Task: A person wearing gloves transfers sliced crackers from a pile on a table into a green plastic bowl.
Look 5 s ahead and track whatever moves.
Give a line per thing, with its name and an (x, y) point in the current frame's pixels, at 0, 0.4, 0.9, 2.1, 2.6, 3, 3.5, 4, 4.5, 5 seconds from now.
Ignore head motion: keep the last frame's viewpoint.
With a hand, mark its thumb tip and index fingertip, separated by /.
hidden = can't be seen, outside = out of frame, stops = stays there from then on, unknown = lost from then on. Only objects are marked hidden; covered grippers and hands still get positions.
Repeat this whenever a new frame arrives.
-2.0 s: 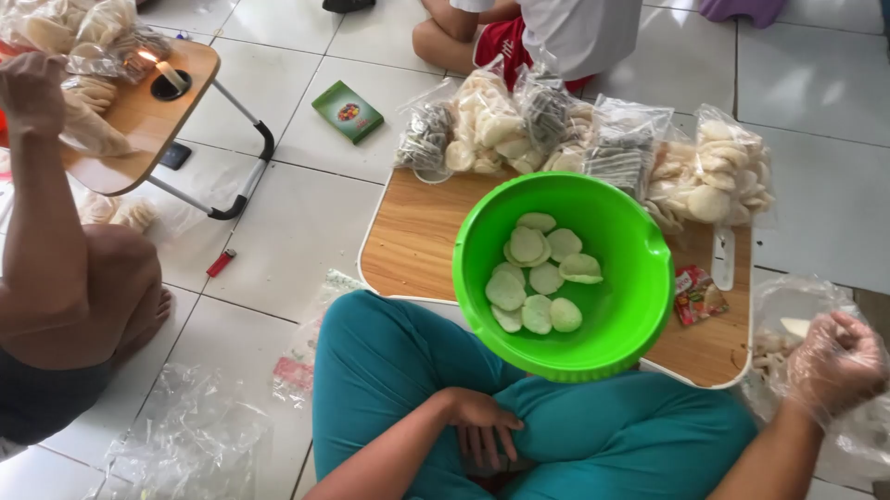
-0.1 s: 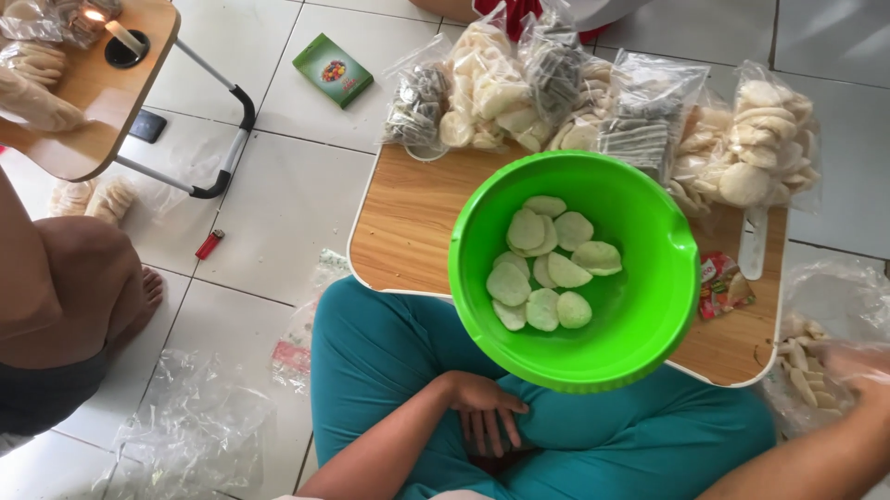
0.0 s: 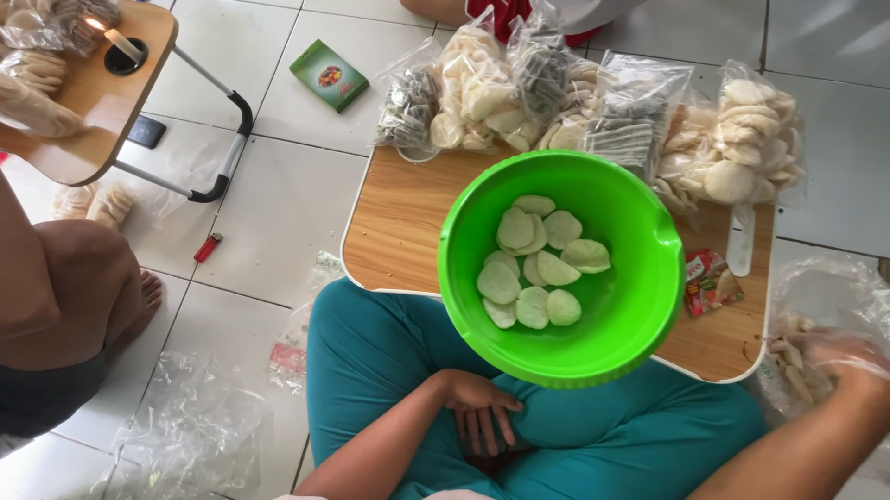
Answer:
right hand: (785, 337)/(808, 340) (772, 334)/(808, 329) (772, 337)/(785, 318) (762, 349)/(776, 336) (797, 343)/(799, 312) (798, 328)/(811, 303) (784, 309)/(800, 296) (800, 329)/(795, 294) (795, 328)/(792, 305) (795, 317)/(792, 295)

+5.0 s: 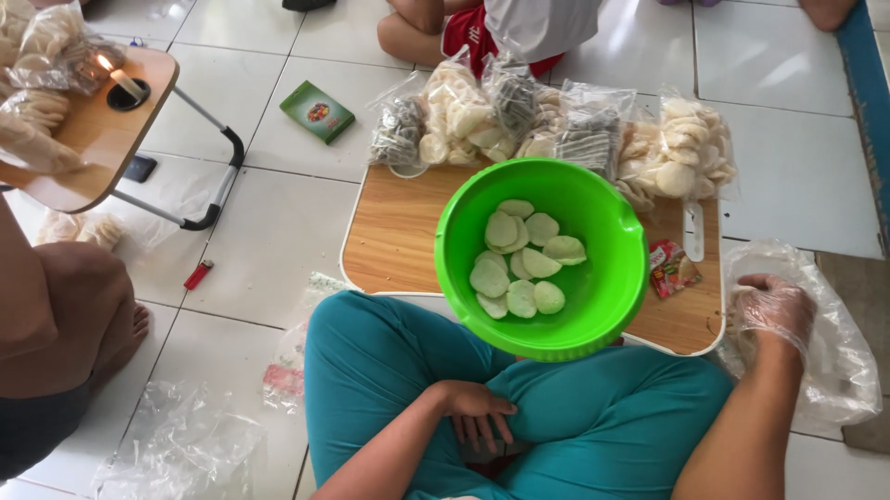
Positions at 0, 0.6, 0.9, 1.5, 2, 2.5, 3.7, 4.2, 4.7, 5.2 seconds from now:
oval white cracker slice: hidden hidden hidden hidden hidden (789, 277) (522, 281) stops
left hand: (513, 408)/(506, 442) (505, 416)/(501, 445) (510, 416)/(504, 446) (516, 412)/(505, 446) (514, 410)/(504, 444) (508, 414)/(501, 446) (512, 415)/(503, 450) (515, 410)/(504, 445) (510, 413)/(504, 446) (498, 418)/(494, 447)
right hand: (746, 308)/(742, 288) (755, 298)/(761, 291) (774, 308)/(754, 301) (770, 312)/(747, 307) (780, 294)/(757, 290) (814, 288)/(806, 272) (765, 330)/(770, 337) (734, 327)/(760, 329) (728, 326)/(744, 323) (739, 318)/(770, 307)

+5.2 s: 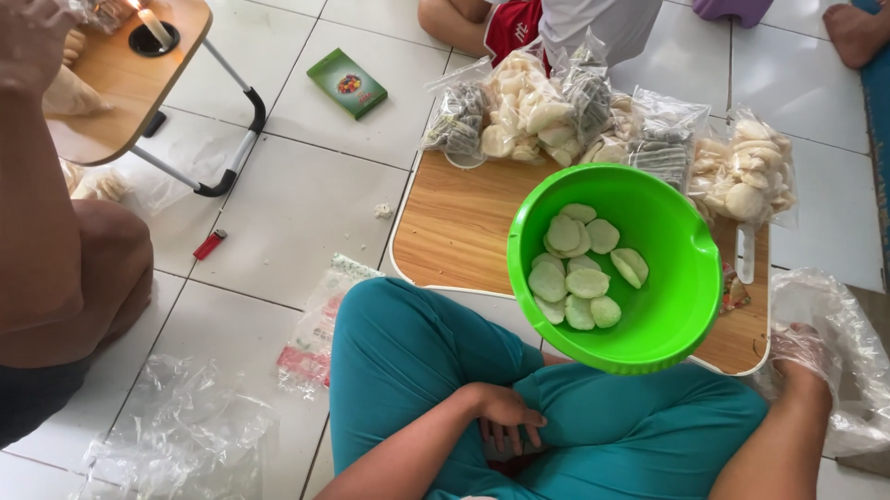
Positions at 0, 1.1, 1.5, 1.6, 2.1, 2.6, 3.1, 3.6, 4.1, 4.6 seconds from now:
small bunch of white cracker slices: hidden hidden hidden hidden (825, 319) (816, 327) (844, 324) (813, 310) (812, 325) (862, 323)
left hand: (543, 419)/(534, 447) (556, 421)/(542, 453) (559, 417)/(544, 448) (558, 415)/(542, 445) (550, 421)/(538, 448) (537, 427)/(529, 448) (538, 419)/(530, 446) (558, 417)/(545, 450) (544, 432)/(540, 465) (549, 419)/(535, 454)
right hand: (765, 338)/(791, 330) (803, 335)/(783, 327) (803, 338)/(785, 337) (798, 336)/(784, 334) (810, 325)/(817, 314) (829, 338)/(818, 315) (843, 340)/(853, 315) (824, 320)/(834, 305) (831, 332)/(820, 324) (848, 329)/(876, 310)

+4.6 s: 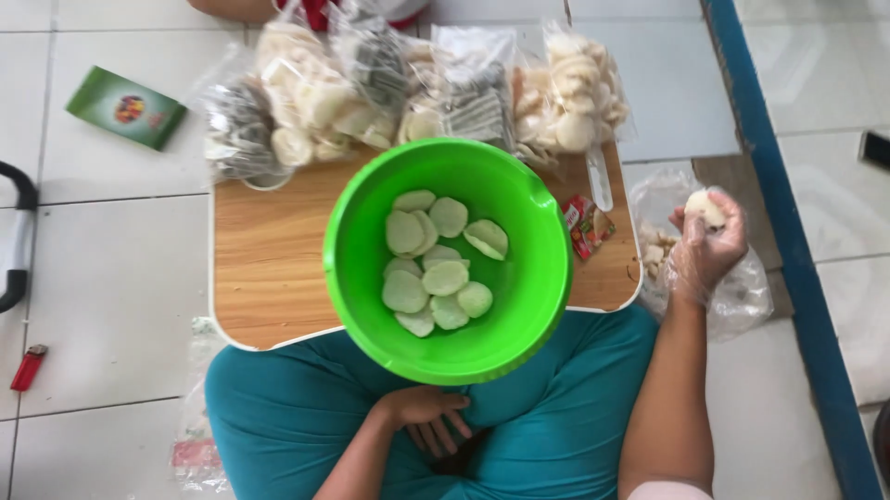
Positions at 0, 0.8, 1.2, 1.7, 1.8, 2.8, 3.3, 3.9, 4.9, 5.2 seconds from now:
small bunch of white cracker slices: (704, 210) (744, 240) (698, 255) (561, 230) (551, 234) (519, 238) (449, 231) stops
left hand: (465, 401)/(464, 439) (460, 415)/(464, 438) (461, 419)/(464, 440) (464, 419)/(470, 447) (463, 422)/(469, 451) (453, 413)/(453, 446) (450, 408)/(451, 444) (452, 409)/(452, 441) (443, 399)/(440, 432) (458, 403)/(458, 441)
right hand: (693, 220)/(711, 194) (710, 256)/(759, 248) (690, 296)/(696, 283) (542, 278)/(554, 261) (525, 285)/(544, 267) (559, 274)/(563, 261) (566, 287)/(564, 235) (763, 227)/(784, 186) (633, 236)/(656, 209) (617, 241)/(651, 224)

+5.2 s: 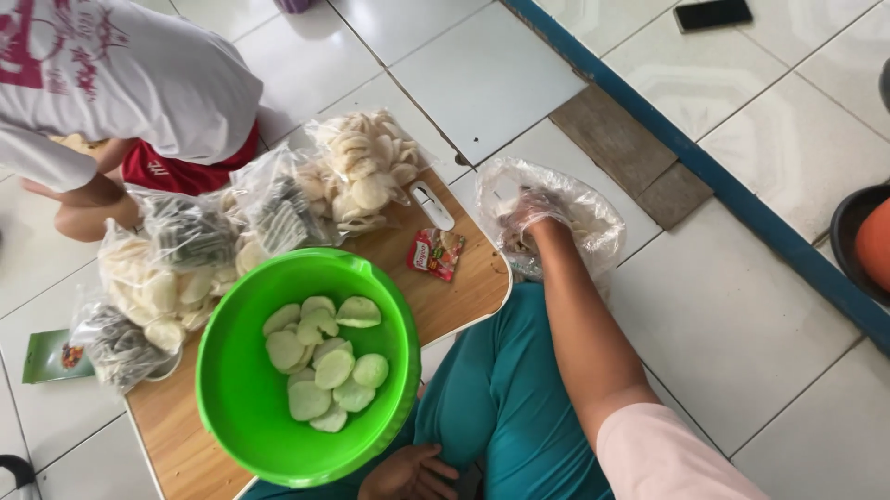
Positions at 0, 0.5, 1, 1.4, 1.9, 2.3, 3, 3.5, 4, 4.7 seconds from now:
pile of white cracker slices: (324, 361) (324, 361) (324, 361) (324, 361) (324, 361) (324, 361) (324, 361) (324, 361) (296, 399) (328, 390)
left hand: (438, 444)/(454, 478) (444, 439)/(461, 469) (446, 451)/(464, 477) (438, 464)/(458, 490) (447, 460)/(464, 490) (449, 460)/(465, 490) (446, 463)/(463, 491) (446, 466)/(463, 491) (438, 470)/(457, 492) (435, 475)/(456, 499)
right hand: (502, 233)/(528, 202) (523, 228)/(530, 216) (532, 227)/(513, 208) (524, 218)/(497, 160) (550, 243)/(547, 220) (548, 237)/(548, 222) (556, 227)/(555, 218) (386, 323)/(400, 315) (289, 429)/(262, 411) (337, 447)/(275, 373)

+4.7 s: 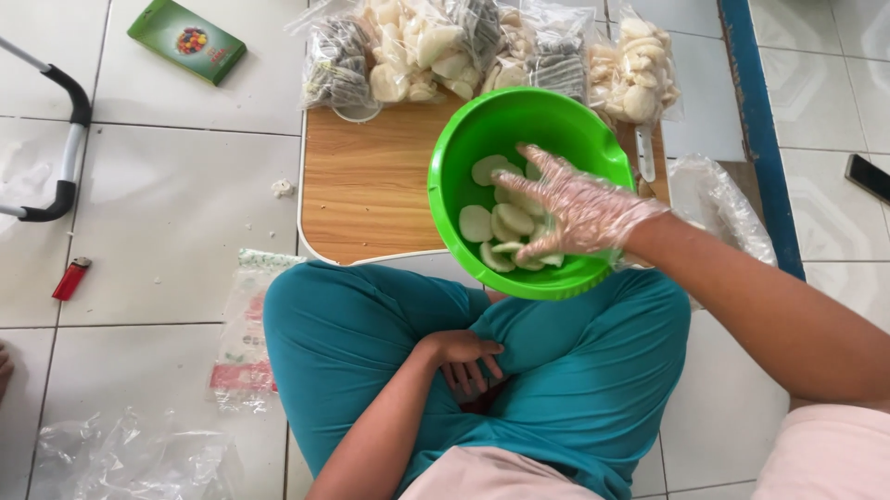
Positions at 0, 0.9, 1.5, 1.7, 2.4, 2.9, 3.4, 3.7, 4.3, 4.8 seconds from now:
pile of white cracker slices: (509, 218) (514, 205) (500, 207) (521, 206) (497, 196) (486, 212) (515, 207) (506, 213) (508, 196) (511, 191)
right hand: (517, 262)/(494, 171) (527, 229)/(501, 176) (471, 234)/(465, 185) (502, 191)/(495, 190) (513, 244)/(495, 177) (500, 240)/(458, 174) (515, 188)/(499, 171) (513, 246)/(486, 185) (510, 203)/(491, 156) (517, 184)/(490, 175)

